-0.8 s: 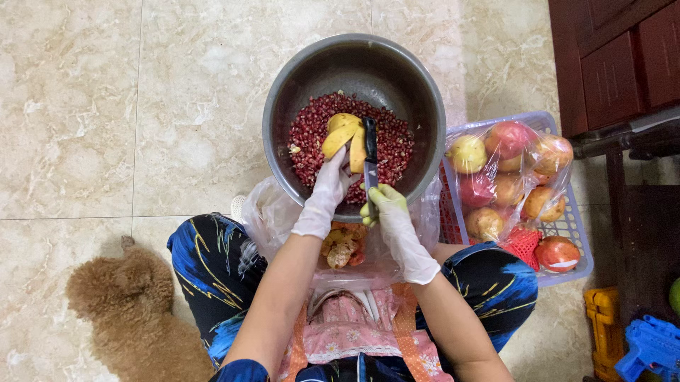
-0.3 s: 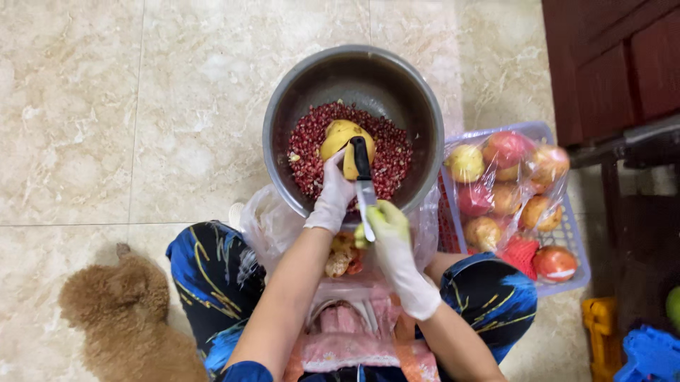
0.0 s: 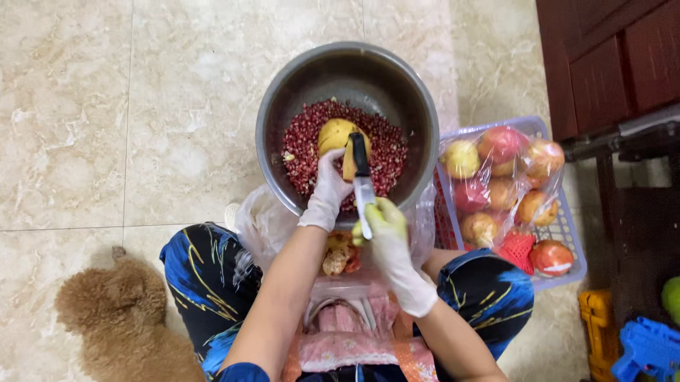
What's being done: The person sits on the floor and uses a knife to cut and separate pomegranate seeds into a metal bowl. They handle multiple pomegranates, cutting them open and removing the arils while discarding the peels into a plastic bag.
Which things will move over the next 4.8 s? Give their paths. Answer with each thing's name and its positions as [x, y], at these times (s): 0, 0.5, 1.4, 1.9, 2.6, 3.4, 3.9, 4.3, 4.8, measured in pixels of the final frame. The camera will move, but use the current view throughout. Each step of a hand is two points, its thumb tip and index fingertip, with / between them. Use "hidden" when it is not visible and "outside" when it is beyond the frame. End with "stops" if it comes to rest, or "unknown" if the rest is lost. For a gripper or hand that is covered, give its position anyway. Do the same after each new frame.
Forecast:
yellow split pomegranate: [343, 144] [345, 142] [349, 140] [347, 147] [358, 146] [347, 154] [348, 173] [341, 179] [337, 185]
black-handled knife: [362, 177] [355, 179] [370, 178] [393, 173] [363, 174] [441, 151] [446, 217] [405, 234] [452, 200]
left hand: [341, 149]/[349, 144] [345, 153]/[355, 149] [350, 165]/[353, 153] [340, 186]/[340, 174] [337, 144]/[345, 106] [343, 149]/[343, 141] [343, 171]/[345, 165] [340, 172]/[338, 163] [339, 183]/[347, 179]
right hand: [367, 199]/[359, 198] [354, 205]/[350, 211] [373, 199]/[366, 201] [396, 190]/[387, 195] [369, 198]/[361, 201] [418, 183]/[415, 178] [392, 187]/[401, 185] [379, 186]/[386, 184] [396, 182]/[398, 182]

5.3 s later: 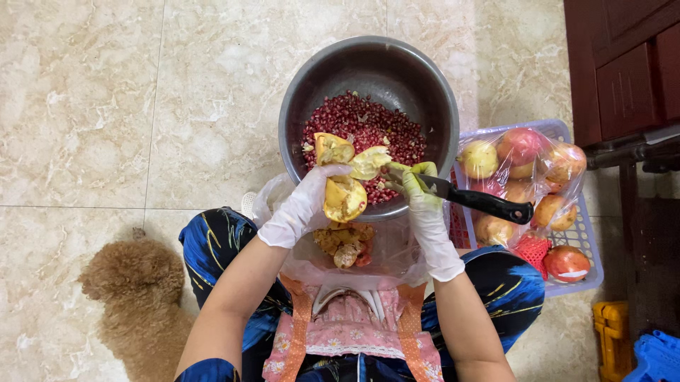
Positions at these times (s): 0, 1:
black-handled knife: [457, 195] [416, 225]
left hand: [348, 168]/[352, 167] [338, 165]/[340, 150]
right hand: [406, 171]/[409, 172] [377, 191]/[386, 187]

